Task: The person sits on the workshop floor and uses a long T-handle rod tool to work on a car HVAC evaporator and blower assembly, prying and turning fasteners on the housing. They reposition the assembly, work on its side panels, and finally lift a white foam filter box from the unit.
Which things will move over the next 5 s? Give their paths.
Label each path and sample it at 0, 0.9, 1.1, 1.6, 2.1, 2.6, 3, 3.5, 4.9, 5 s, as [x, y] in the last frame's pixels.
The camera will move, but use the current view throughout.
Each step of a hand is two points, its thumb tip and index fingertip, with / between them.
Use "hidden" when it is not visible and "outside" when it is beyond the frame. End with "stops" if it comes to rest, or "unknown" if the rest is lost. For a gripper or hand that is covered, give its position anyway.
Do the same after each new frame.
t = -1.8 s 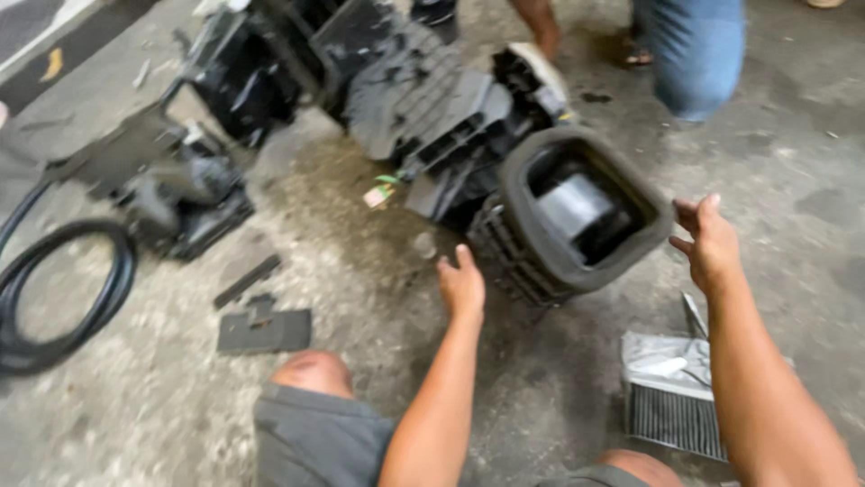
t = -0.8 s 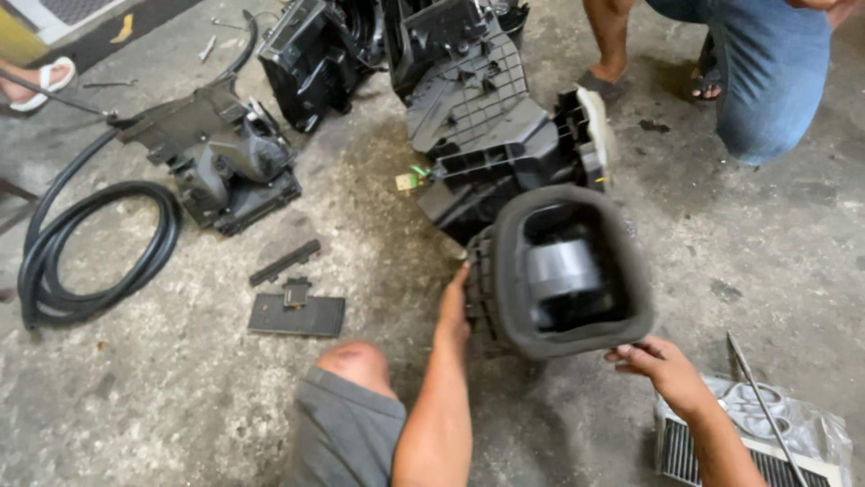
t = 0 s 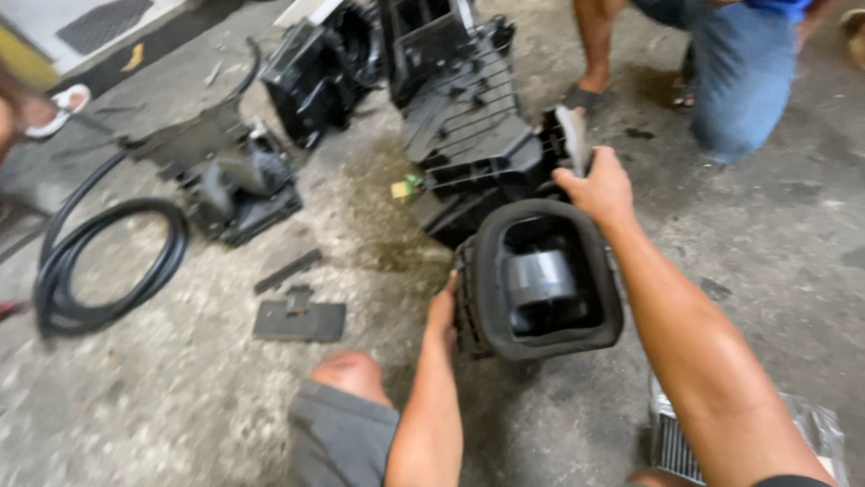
black plastic HVAC evaporator and blower assembly: [493, 179] [496, 230] [507, 233] [475, 252] stops
long metal T-handle wrench: [733, 376] [733, 376] [733, 376] [733, 376] [805, 486] [792, 445] [716, 479] [695, 474] outside outside
left hand: [454, 270]/[473, 284] [412, 273]/[427, 279] [412, 302]/[430, 301] [361, 250]/[368, 251] [632, 431]/[620, 425] [584, 400]/[590, 404] [628, 379]/[633, 389] [611, 377]/[612, 387] [582, 373]/[583, 387] [584, 373]/[585, 388]
right hand: [559, 174]/[592, 154] [546, 257]/[596, 246] [537, 265]/[590, 249] [555, 296]/[568, 272] [801, 478]/[823, 479] [782, 444]/[796, 444] outside/[730, 485] outside/[704, 475] outside outside

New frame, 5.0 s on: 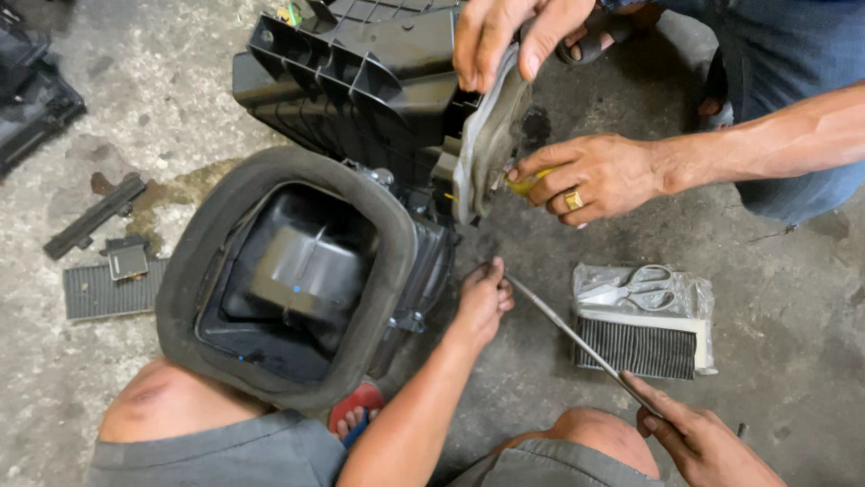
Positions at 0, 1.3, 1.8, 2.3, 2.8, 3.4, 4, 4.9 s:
long metal T-handle wrench: [608, 368] [636, 324] [650, 307] [636, 286] [521, 240] [493, 161] [458, 187] [465, 129]
left hand: [499, 260]/[501, 274] [493, 247]/[504, 244] [497, 250]/[506, 249] [497, 252]/[501, 255] [502, 257]/[508, 251] [488, 266]/[480, 246] [484, 274]/[453, 241] [466, 285]/[466, 261]
right hand: [643, 424]/[629, 370] [760, 390]/[756, 373] [799, 370]/[778, 345] [755, 332]/[733, 302] [537, 263]/[526, 212] [506, 195]/[469, 180] [425, 196]/[443, 166] [416, 205]/[423, 192]

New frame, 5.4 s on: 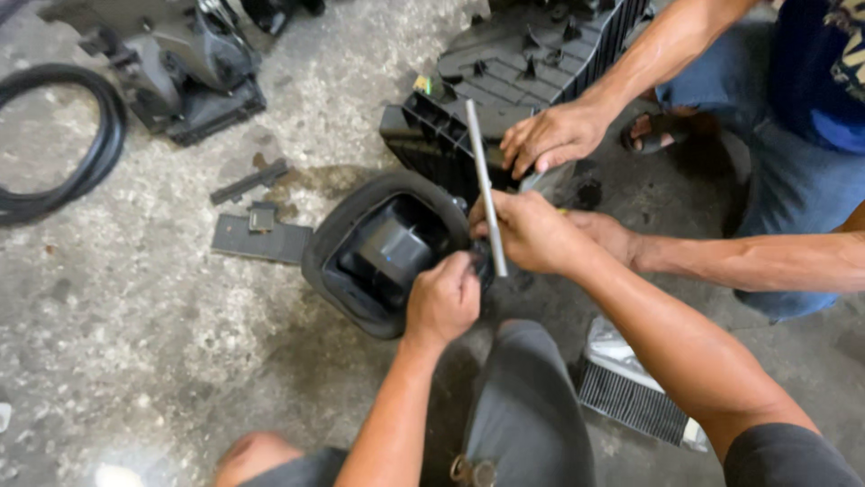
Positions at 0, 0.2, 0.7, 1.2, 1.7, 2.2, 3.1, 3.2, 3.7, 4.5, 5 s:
long metal T-handle wrench: [487, 203] [504, 198] [522, 180] [529, 177] [536, 198] [536, 193] [522, 195] [519, 198] [488, 162] [547, 255] [661, 473]
left hand: [464, 268]/[472, 257] [461, 262]/[468, 255] [507, 230]/[503, 210] [536, 222]/[534, 212] [538, 225]/[533, 216] [535, 229]/[532, 217] [533, 226]/[525, 222] [529, 227]/[522, 223] [524, 225]/[503, 222] [525, 254]/[515, 253] [496, 340]/[503, 324]
right hand: [474, 226]/[481, 213] [479, 224]/[494, 212] [502, 214]/[504, 202] unknown

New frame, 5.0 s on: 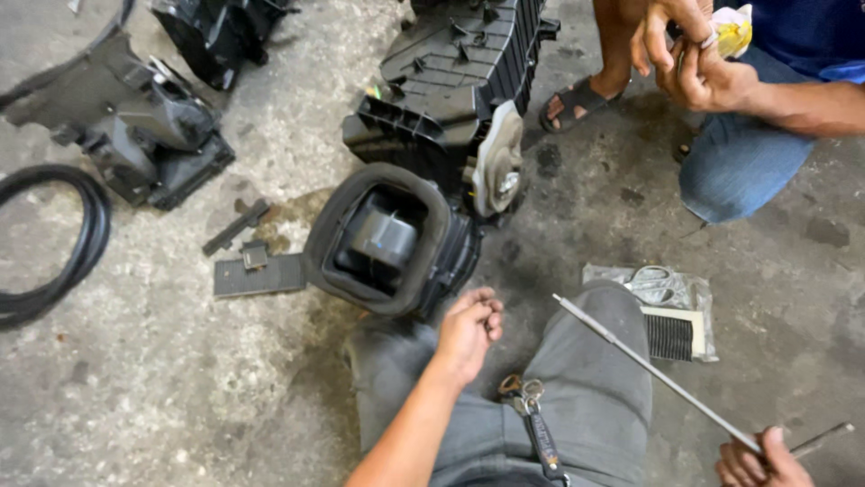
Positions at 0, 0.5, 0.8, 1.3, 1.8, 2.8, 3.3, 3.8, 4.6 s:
long metal T-handle wrench: [676, 390] [644, 386] [639, 379] [653, 394] [568, 361] [544, 348] [531, 321] [480, 292] [443, 230]
left hand: [490, 306]/[493, 290] [507, 306]/[512, 298] [508, 300]/[510, 309] [526, 325]/[524, 322] [478, 280]/[486, 289] [477, 280]/[478, 284] [476, 277]/[475, 280] [474, 281]/[466, 277] [474, 281]/[466, 282]
right hand: [774, 416]/[759, 459] [761, 416]/[752, 459] [756, 406]/[750, 457] [767, 413]/[771, 469] [628, 414]/[631, 403] [568, 408]/[582, 396] [528, 358]/[538, 340] [457, 300]/[457, 291] [411, 258]/[438, 258]

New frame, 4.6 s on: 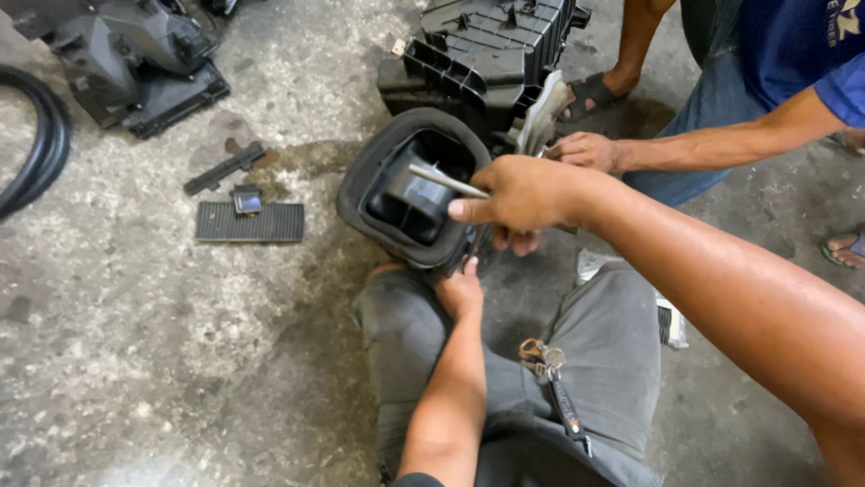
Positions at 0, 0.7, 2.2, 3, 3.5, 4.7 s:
long metal T-handle wrench: [466, 196] [473, 203] [481, 208] [453, 178] [478, 199] [437, 189]
left hand: [475, 256]/[466, 257] [468, 258]/[459, 260] [490, 236]/[481, 233] [491, 231]/[484, 224] [492, 231]/[475, 231] [485, 237]/[474, 233]
right hand: [462, 209]/[479, 216] [470, 223]/[470, 211] [512, 203]/[448, 201] [470, 194]/[476, 177] [480, 212]/[460, 186] [460, 217]/[481, 197]

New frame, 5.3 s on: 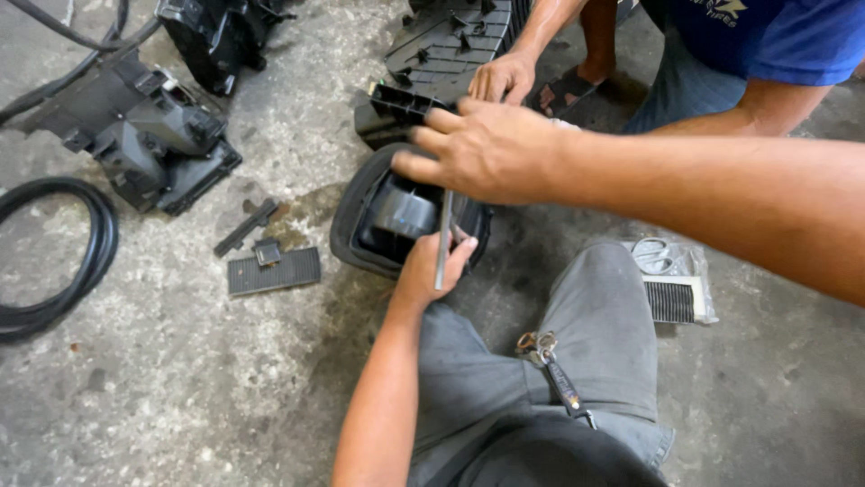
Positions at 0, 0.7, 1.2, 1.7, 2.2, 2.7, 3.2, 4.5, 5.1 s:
long metal T-handle wrench: [446, 223] [452, 232] [425, 214] [425, 215] [454, 210] [465, 223] [456, 248] [424, 238] [422, 238]
left hand: [471, 241]/[465, 243] [474, 242]/[464, 241] [472, 241]/[467, 235] [472, 239]/[464, 236] [469, 237]/[463, 237] [468, 245]/[462, 238] [467, 247]/[463, 249] [405, 226]/[417, 230] [403, 223]/[414, 229]
right hand: [438, 197]/[424, 172] [444, 224]/[456, 206] [447, 225]/[459, 216] [437, 213]/[451, 202] [441, 203]/[465, 202] [510, 200]/[509, 191] [425, 322]/[430, 321] [507, 269]/[499, 266] [514, 267]/[505, 260]

